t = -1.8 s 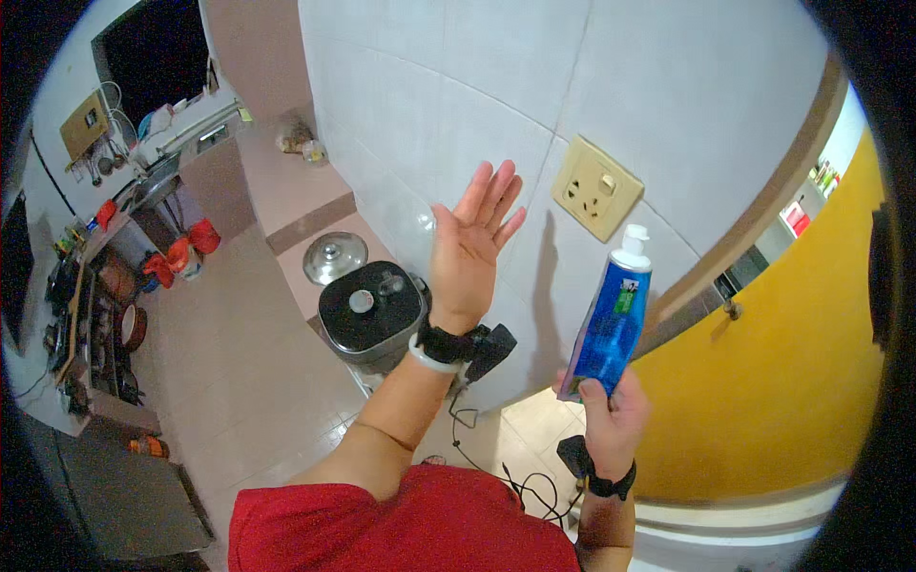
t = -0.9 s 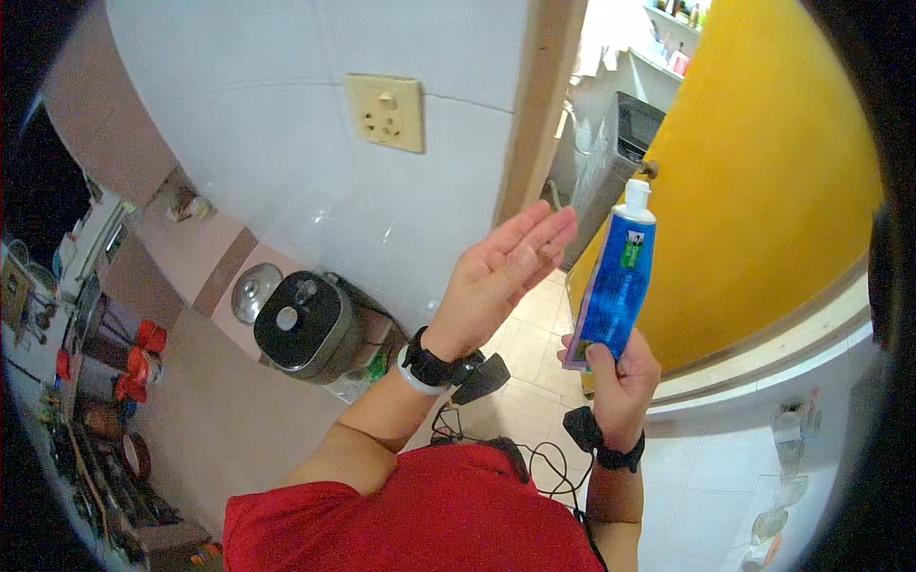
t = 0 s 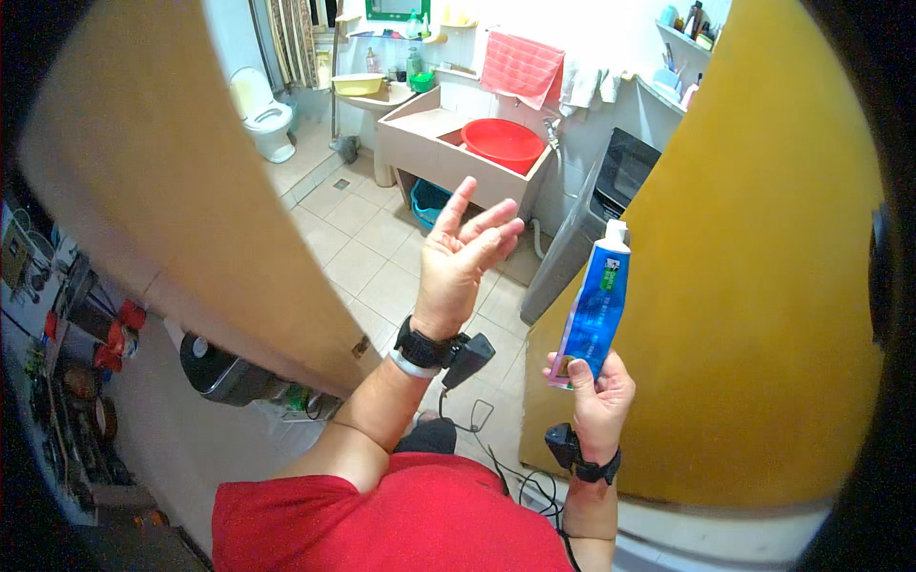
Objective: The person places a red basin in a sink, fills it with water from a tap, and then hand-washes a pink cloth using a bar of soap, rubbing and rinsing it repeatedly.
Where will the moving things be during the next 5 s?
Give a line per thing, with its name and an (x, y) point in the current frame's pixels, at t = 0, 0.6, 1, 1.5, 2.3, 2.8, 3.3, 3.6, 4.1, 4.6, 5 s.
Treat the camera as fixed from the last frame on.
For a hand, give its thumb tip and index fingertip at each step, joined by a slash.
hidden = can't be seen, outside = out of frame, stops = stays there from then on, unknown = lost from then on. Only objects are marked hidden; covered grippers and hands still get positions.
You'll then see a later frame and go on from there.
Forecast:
blue toothpaste tube: (597, 307) (582, 123) (547, 82) (527, 73) (525, 57) (591, 60) (678, 102) (692, 112) (694, 113) (683, 105) (683, 105)
left hand: (500, 230)/(474, 179) (484, 91)/(478, 87) (459, 81)/(455, 85) (441, 101)/(435, 104) (438, 93)/(439, 96) (485, 73)/(486, 72) (536, 77)/(539, 77) (531, 78)/(533, 77) (531, 77)/(532, 77) (511, 80)/(513, 81) (479, 111)/(481, 112)
right hand: (576, 355)/(570, 348) (576, 152)/(572, 153) (545, 101)/(542, 102) (524, 88)/(523, 88) (520, 72)/(520, 72) (587, 69)/(588, 74) (679, 103)/(676, 109) (688, 109)/(687, 114) (686, 111)/(687, 122) (603, 96)/(604, 99) (506, 149)/(501, 155)

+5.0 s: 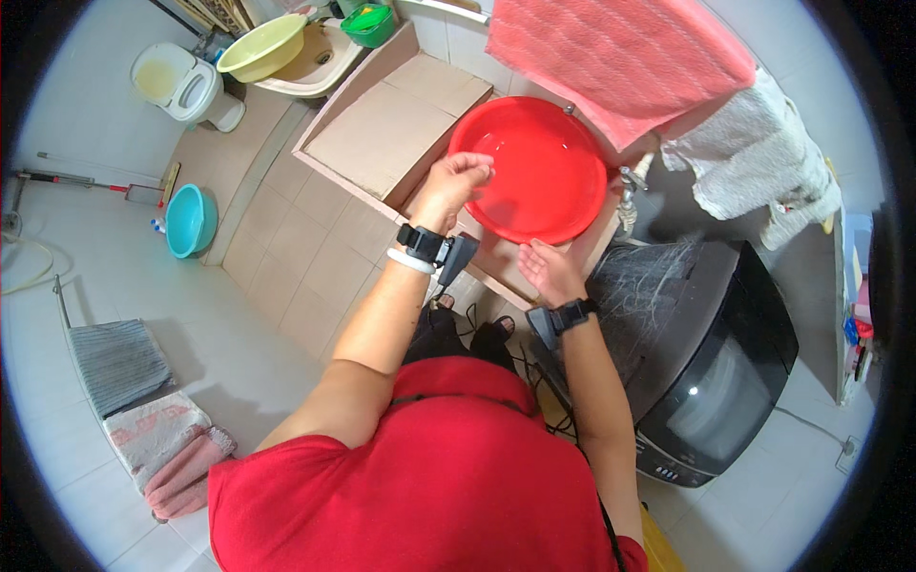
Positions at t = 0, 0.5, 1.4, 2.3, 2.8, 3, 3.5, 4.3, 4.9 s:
red plastic basin: (528, 169) (526, 171) (508, 183) (470, 184) (504, 154) (499, 148) (402, 138) (387, 130) (442, 134)
left hand: (486, 165)/(491, 159) (470, 198)/(473, 199) (452, 207)/(453, 206) (520, 166)/(508, 161) (554, 210)/(546, 197) (557, 210)/(546, 197) (433, 155)/(415, 150) (348, 176)/(347, 182) (395, 155)/(395, 146)
right hand: (539, 239)/(529, 238) (535, 232)/(533, 231) (534, 250)/(534, 247) (549, 238)/(541, 238) (504, 241)/(491, 239) (510, 230)/(489, 231) (499, 201)/(492, 201) (465, 189)/(462, 185) (538, 183)/(534, 178)

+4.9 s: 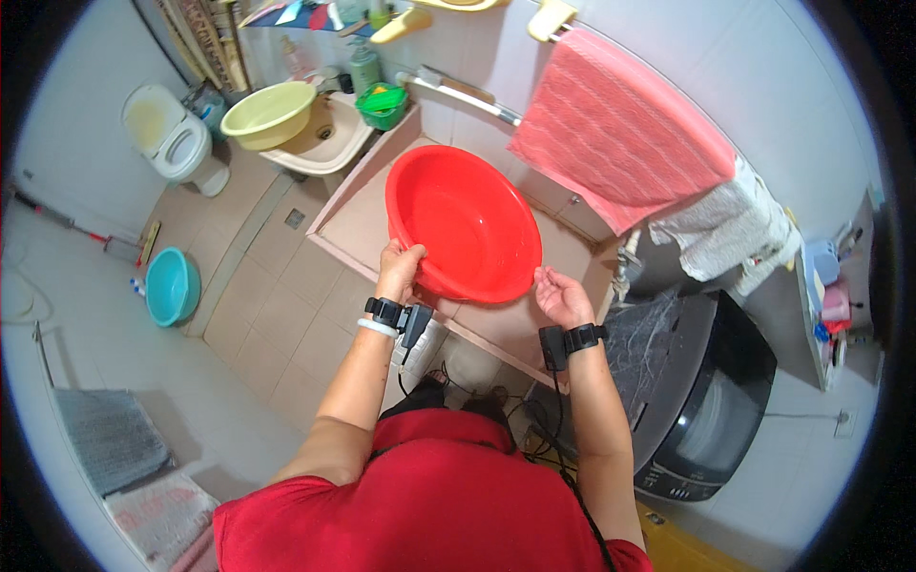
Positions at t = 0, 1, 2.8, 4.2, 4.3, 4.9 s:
red plastic basin: (464, 225) (521, 255) stops
left hand: (423, 245)/(421, 236) (496, 231)/(488, 226) (540, 206)/(545, 211) (543, 228)/(546, 231) (556, 234)/(563, 236) (556, 220)/(564, 222)
right hand: (551, 268)/(547, 263) (574, 217)/(569, 218) (547, 219)/(541, 211) (556, 220)/(552, 219) (566, 229)/(563, 226) (559, 220)/(553, 218)

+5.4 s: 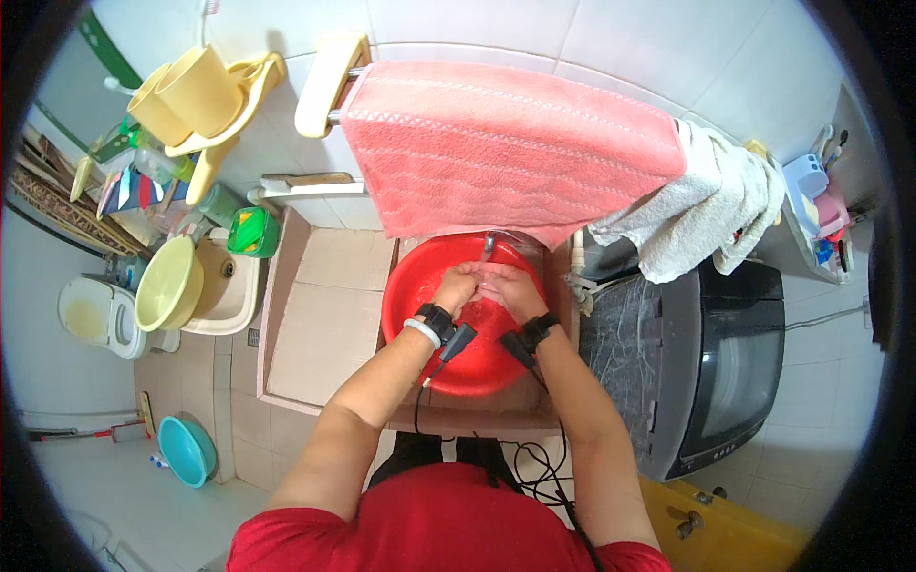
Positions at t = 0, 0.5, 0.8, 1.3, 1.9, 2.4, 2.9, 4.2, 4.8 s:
pink towel: (508, 150) (508, 150) (522, 161) (490, 245) (458, 393) (470, 339) (452, 351) (466, 320) (431, 317)
left hand: (484, 270)/(491, 266) (409, 198)/(389, 182) (400, 114)/(399, 106) (358, 248)/(371, 239) (370, 359)/(379, 352) (347, 303)/(367, 282) (394, 348)/(396, 339) (438, 304)/(442, 299) (430, 288)/(440, 293)
right hand: (491, 271)/(482, 262) (620, 216)/(635, 202) (665, 172)/(663, 162) (599, 279)/(588, 282) (549, 376)/(543, 370) (604, 314)/(601, 298) (541, 363)/(542, 360) (487, 326)/(496, 309) (435, 323)/(432, 307)

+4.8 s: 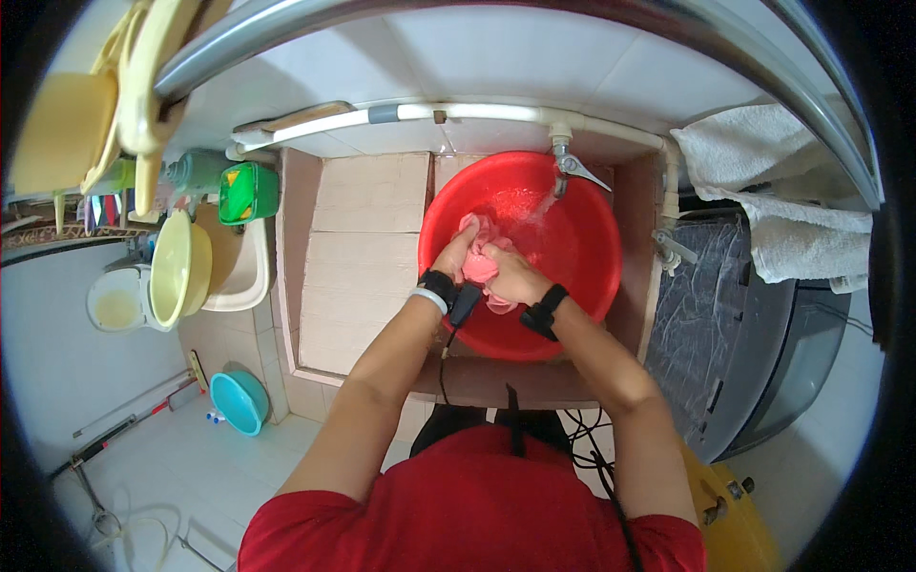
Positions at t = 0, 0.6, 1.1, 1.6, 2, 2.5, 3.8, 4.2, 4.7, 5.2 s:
pink towel: (482, 260) (521, 252) (476, 254) (526, 252) (479, 264) (504, 259) (526, 271) (525, 259) (532, 278) (528, 279)
left hand: (480, 222)/(493, 225) (491, 258)/(473, 249) (468, 222)/(483, 229) (497, 256)/(492, 244) (466, 229)/(482, 240) (491, 216)/(500, 206) (517, 225)/(520, 212) (531, 243)/(519, 230) (524, 247)/(520, 240) (522, 253)/(520, 247)
right hand: (489, 271)/(483, 249) (552, 241)/(576, 221) (467, 262)/(473, 246) (546, 232)/(561, 218) (477, 271)/(478, 252) (496, 237)/(509, 208) (543, 234)/(536, 209) (572, 232)/(532, 209) (554, 233)/(530, 225) (552, 229)/(528, 222)

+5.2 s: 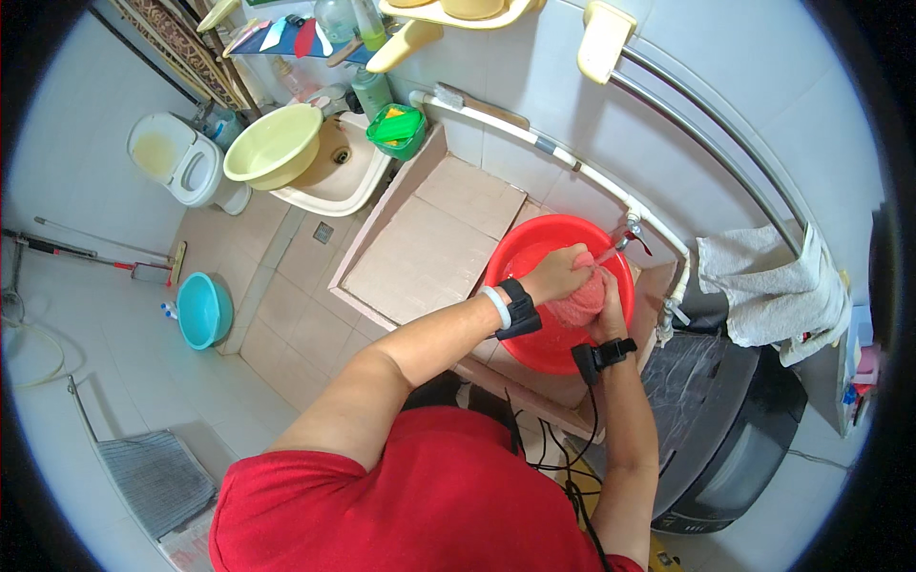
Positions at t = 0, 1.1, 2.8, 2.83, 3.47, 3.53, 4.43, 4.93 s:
pink towel: (578, 290) (497, 242) (425, 237) (426, 232) (432, 242) (423, 241) (430, 242) (438, 244)
left hand: (587, 267)/(585, 264) (482, 219)/(469, 200) (378, 237)/(385, 231) (378, 234)/(385, 228) (411, 271)/(423, 252) (408, 271)/(420, 248) (400, 264)/(401, 258) (413, 237)/(422, 230)
right hand: (604, 267)/(586, 259) (507, 250)/(531, 242) (467, 208)/(482, 217) (476, 197)/(491, 206) (448, 258)/(447, 251) (432, 221)/(433, 217) (413, 141)/(410, 114) (400, 134)/(417, 113)

